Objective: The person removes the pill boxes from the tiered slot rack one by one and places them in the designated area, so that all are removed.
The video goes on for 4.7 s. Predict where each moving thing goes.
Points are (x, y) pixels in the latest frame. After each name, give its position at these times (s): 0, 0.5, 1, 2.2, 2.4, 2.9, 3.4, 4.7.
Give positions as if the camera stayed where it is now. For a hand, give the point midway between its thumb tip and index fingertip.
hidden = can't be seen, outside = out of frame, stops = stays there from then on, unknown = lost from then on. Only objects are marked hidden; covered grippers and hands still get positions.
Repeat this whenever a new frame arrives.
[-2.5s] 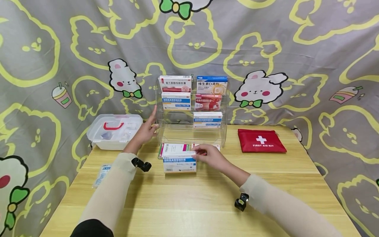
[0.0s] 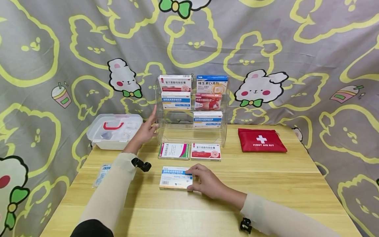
white and blue pill box: (176, 178) (176, 178) (173, 174) (172, 168) stops
right hand: (186, 181) (185, 184) (182, 179) (181, 173) (181, 173) (181, 169) (193, 149) (215, 114)

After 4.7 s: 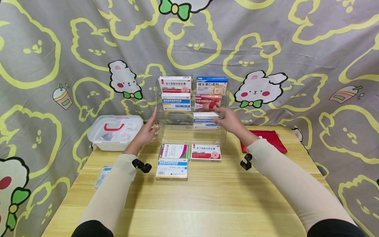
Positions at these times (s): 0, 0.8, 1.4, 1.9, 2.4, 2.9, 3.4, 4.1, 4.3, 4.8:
white and blue pill box: (207, 120) (207, 121) (207, 121) (208, 120) (205, 115) (203, 115) (203, 126) (205, 153) (207, 157) (208, 170)
right hand: (214, 115) (215, 117) (216, 117) (216, 115) (215, 110) (214, 111) (213, 122) (215, 148) (217, 153) (218, 163)

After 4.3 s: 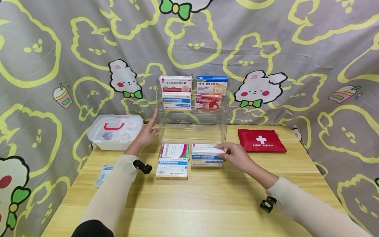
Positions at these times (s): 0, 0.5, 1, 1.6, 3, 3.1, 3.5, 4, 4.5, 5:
white and blue pill box: (207, 157) (209, 170) (209, 174) (208, 175) (207, 175) (207, 175) (207, 176) (207, 175) (206, 171) (205, 168)
right hand: (217, 152) (218, 162) (218, 166) (216, 168) (218, 169) (218, 171) (218, 177) (216, 181) (215, 176) (214, 175)

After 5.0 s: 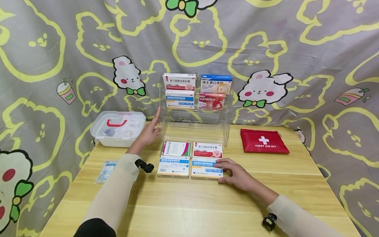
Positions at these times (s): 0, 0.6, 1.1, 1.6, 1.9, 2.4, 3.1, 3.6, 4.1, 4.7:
right hand: (215, 174) (216, 174) (216, 165) (208, 139) (203, 124) (195, 104) (195, 92) (192, 93) (191, 96) (194, 94)

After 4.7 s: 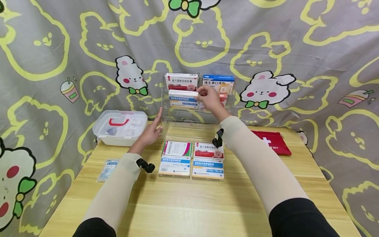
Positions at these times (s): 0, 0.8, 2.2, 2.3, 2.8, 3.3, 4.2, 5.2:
white and blue pill box: (184, 99) (185, 94) (186, 134) (186, 139) (184, 163) (180, 182) (178, 189) (177, 197)
right hand: (196, 94) (198, 88) (201, 127) (200, 132) (197, 154) (193, 171) (190, 184) (189, 190)

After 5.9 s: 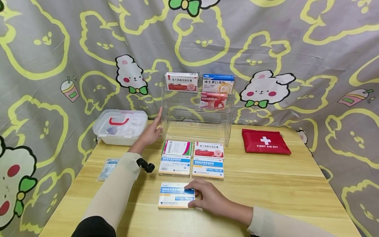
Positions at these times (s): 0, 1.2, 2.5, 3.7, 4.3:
white and blue pill box: (177, 196) (174, 186) stops
right hand: (186, 199) (182, 191) (197, 137) (222, 94) (224, 97)

